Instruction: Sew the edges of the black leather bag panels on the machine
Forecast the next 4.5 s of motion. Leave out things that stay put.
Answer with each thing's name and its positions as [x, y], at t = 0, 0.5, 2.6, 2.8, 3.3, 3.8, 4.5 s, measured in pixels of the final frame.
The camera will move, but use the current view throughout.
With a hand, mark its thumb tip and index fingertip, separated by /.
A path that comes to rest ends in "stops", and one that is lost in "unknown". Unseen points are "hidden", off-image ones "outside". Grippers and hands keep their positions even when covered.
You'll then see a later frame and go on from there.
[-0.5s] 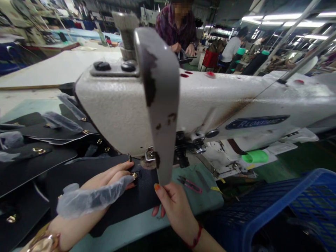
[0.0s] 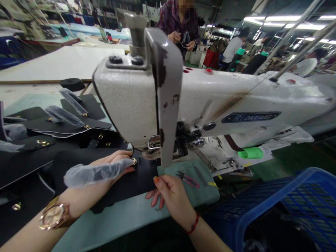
black leather bag panel with wrapped handle: [108, 178] [104, 176] [96, 167] [95, 165] [99, 164] [95, 164] [88, 173]
left hand: [131, 165]/[133, 161] [132, 162]/[130, 161] [142, 198]/[134, 207] [144, 184]/[149, 184] [148, 162]/[143, 176] [147, 158]/[140, 172] [146, 156]/[144, 168]
right hand: [155, 176]/[153, 191] [153, 176]/[152, 193] [149, 159]/[150, 175] [150, 159]/[150, 174] [153, 163]/[151, 175] [156, 186]/[153, 195] [151, 194]/[148, 204]

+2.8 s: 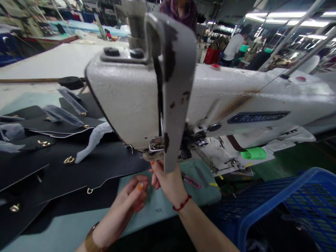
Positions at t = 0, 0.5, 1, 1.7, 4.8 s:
black leather bag panel with wrapped handle: [94, 166] [96, 165] [93, 166] [89, 176] [146, 212]
left hand: [145, 185]/[149, 185] [148, 163]/[144, 177] [147, 159]/[140, 173] [147, 157]/[144, 169] unknown
right hand: [150, 159]/[151, 175] [154, 164]/[151, 176] [157, 187]/[154, 196] [152, 195]/[149, 205] [160, 204]/[161, 222]

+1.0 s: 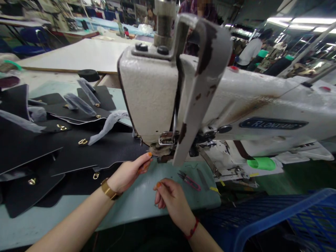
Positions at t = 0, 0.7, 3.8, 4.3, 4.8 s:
black leather bag panel with wrapped handle: [102, 153] [98, 162] [145, 204] [145, 200] [146, 190]
right hand: [158, 183]/[154, 191] [152, 190]/[148, 198] [159, 199]/[158, 216] [159, 198]/[157, 213] [157, 182]/[155, 193]

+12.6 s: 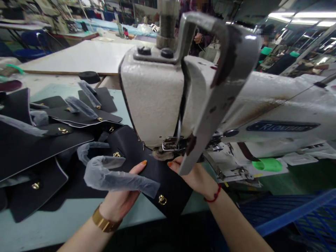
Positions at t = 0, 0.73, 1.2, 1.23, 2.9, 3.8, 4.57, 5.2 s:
black leather bag panel with wrapped handle: [150, 170] [151, 171] [152, 173] [152, 173] [129, 174] [137, 166] [139, 166] [139, 161]
left hand: [147, 168]/[146, 163] [152, 169]/[148, 167] [151, 168]/[149, 162] [151, 168]/[149, 162] [128, 147]/[125, 140] [154, 182]/[154, 189] [152, 184]/[151, 194] [154, 166]/[154, 177]
right hand: [169, 164]/[176, 176] [171, 163]/[174, 172] [171, 163]/[175, 172] [171, 163]/[175, 172] [157, 178]/[152, 189] [167, 182]/[154, 195] [160, 181]/[156, 198] [163, 177]/[158, 191]

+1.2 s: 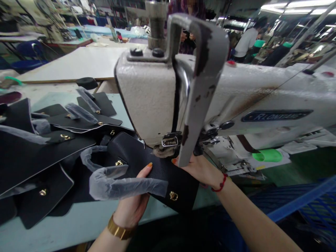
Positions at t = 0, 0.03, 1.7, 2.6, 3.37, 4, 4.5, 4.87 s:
black leather bag panel with wrapped handle: [155, 172] [155, 171] [133, 173] [140, 166] [142, 165] [142, 161] [140, 153] [138, 151]
left hand: [153, 166]/[151, 161] [153, 166]/[151, 161] [129, 147]/[127, 141] [157, 180]/[158, 187] [156, 182]/[155, 192] [156, 165]/[157, 175] [157, 154]/[148, 167] [157, 151]/[152, 162]
right hand: [173, 160]/[177, 169] [173, 160]/[177, 169] [160, 176]/[156, 187] [170, 178]/[159, 192] [164, 178]/[161, 195] [166, 174]/[162, 188] [160, 190]/[159, 205] [159, 191]/[159, 204]

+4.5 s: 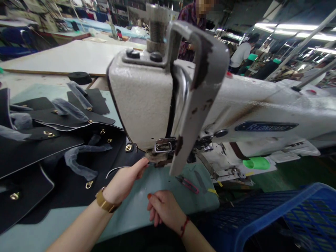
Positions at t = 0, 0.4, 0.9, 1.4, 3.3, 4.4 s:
black leather bag panel with wrapped handle: [131, 155] [130, 154] [127, 152] hidden [102, 160] [111, 190]
left hand: [150, 157]/[139, 171] [150, 154]/[144, 166] [148, 154]/[147, 166] unknown
right hand: [150, 196]/[148, 211] [149, 196]/[147, 210] [148, 194]/[148, 209] [150, 192]/[146, 205] [147, 165]/[148, 182] [155, 173]/[163, 188]

